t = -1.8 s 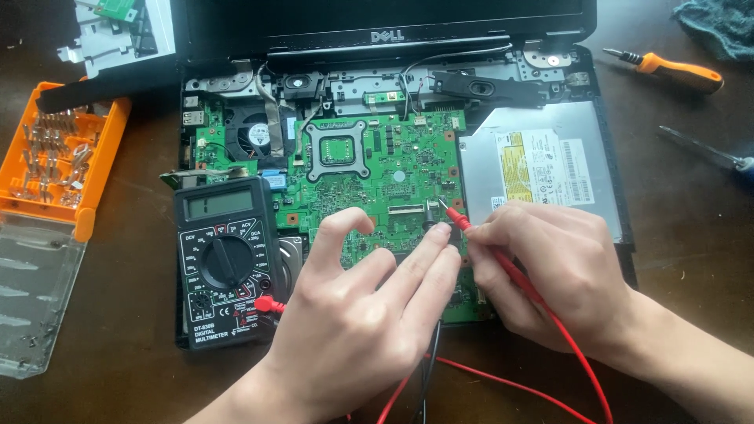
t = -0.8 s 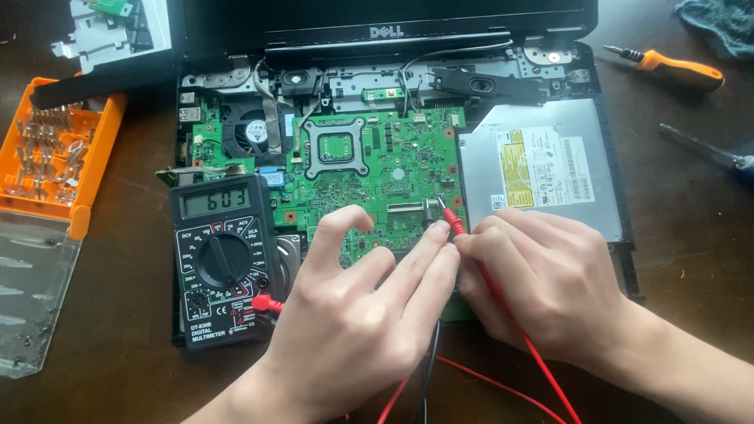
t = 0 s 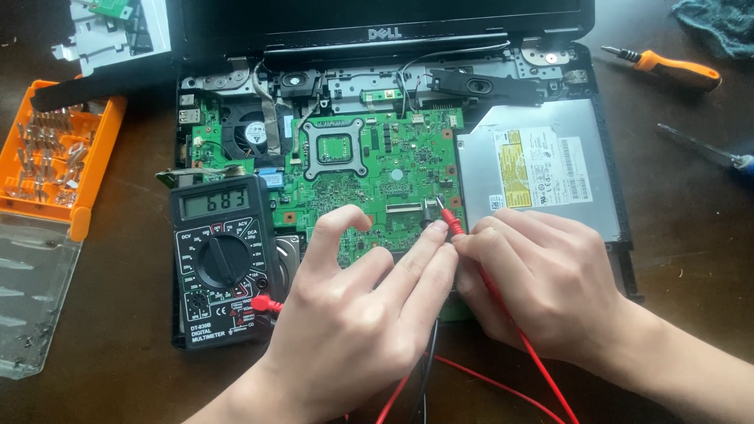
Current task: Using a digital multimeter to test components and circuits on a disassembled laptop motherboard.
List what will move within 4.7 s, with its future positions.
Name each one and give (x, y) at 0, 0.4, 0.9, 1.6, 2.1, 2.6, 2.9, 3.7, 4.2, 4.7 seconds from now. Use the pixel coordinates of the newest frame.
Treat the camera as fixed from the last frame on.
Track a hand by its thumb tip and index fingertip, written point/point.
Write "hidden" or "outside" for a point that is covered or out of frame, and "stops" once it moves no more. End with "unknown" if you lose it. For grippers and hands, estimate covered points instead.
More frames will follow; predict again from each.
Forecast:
red multimeter probe: (479, 263) (479, 262) (499, 246) (503, 245) (506, 245) (506, 245) (506, 244) (522, 190) (525, 181) (526, 182)
black multimeter probe: (429, 227) (428, 226) (437, 226) (447, 220) stops
left hand: (445, 265)/(441, 247) (446, 262)/(442, 245) (458, 265)/(457, 251) (463, 255)/(469, 240) (459, 254)/(467, 237) (457, 254)/(468, 234) (455, 253)/(468, 232) (458, 261)/(467, 241) (463, 266)/(471, 243) (463, 263)/(473, 241)
right hand: (459, 257)/(469, 258) (460, 257)/(471, 261) (480, 235)/(478, 237) (478, 235)/(478, 236) (480, 235)/(483, 235) (479, 233)/(483, 234) (482, 230)/(485, 232) (494, 180)/(492, 196) (499, 171)/(496, 190) (498, 173)/(496, 194)

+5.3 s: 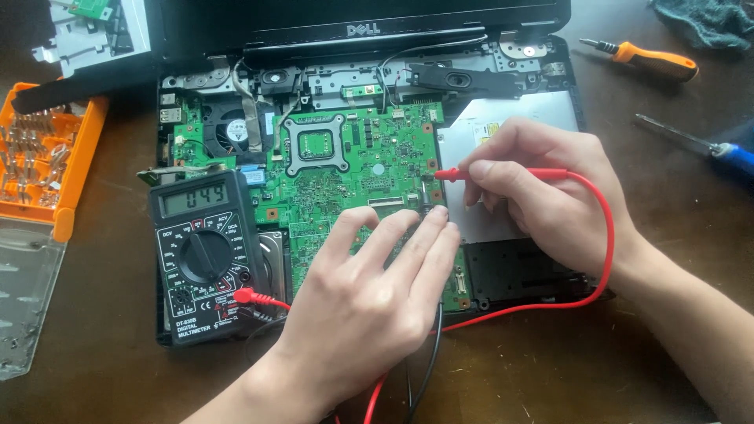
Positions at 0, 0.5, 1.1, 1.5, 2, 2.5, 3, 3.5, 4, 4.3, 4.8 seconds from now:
red multimeter probe: (501, 173) (502, 174) (508, 169) (508, 169) (509, 172) (509, 172) (494, 174) (489, 168) (487, 161) stops
black multimeter probe: (425, 212) (426, 212) (428, 213) (432, 211) (432, 212) (431, 212) (420, 196) stops
left hand: (438, 251)/(450, 229) (436, 249)/(448, 228) (441, 252)/(449, 232) (446, 246)/(453, 233) (441, 245)/(449, 232) (439, 246)/(447, 233) (437, 238)/(440, 219) (432, 225)/(435, 212) stops
right hand: (475, 164)/(475, 184) (477, 166)/(478, 185) (485, 158)/(482, 175) (485, 162)/(484, 180) (487, 164)/(483, 182) (486, 163)/(485, 181) (471, 165)/(466, 166) (460, 166)/(453, 165) (463, 148)/(453, 171) (462, 142)/(453, 169) (463, 148)/(456, 172)

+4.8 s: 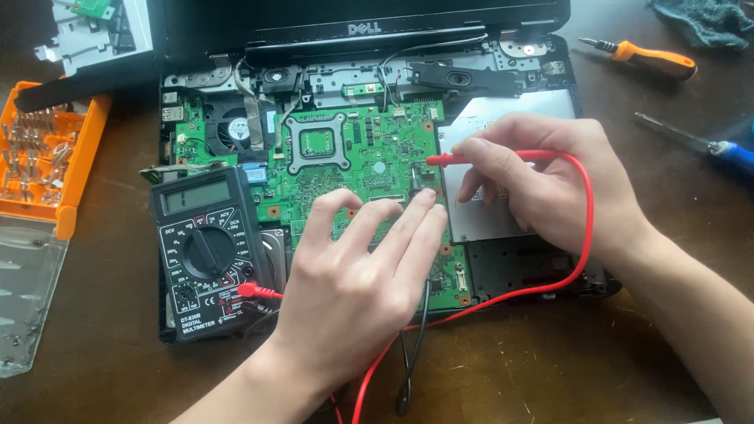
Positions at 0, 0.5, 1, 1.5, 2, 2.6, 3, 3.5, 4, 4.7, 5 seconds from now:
red multimeter probe: (490, 157) (490, 160) (491, 163) (489, 164) (491, 166) (492, 166) (483, 167) (474, 177) (473, 180) (477, 174) (477, 173)
left hand: (435, 225)/(434, 209) (432, 226)/(432, 211) (420, 225)/(436, 209) (420, 225)/(435, 208) (421, 227)/(435, 209) (419, 227)/(435, 208) (416, 226)/(431, 203) stops
right hand: (463, 146)/(456, 169) (465, 144)/(463, 173) (465, 147)/(461, 177) (464, 149)/(465, 178) (463, 154)/(465, 179) (466, 157)/(466, 175) (458, 174)/(444, 166) (451, 184)/(438, 169) (449, 185)/(438, 169) (457, 178)/(440, 166) (456, 178)/(438, 167)

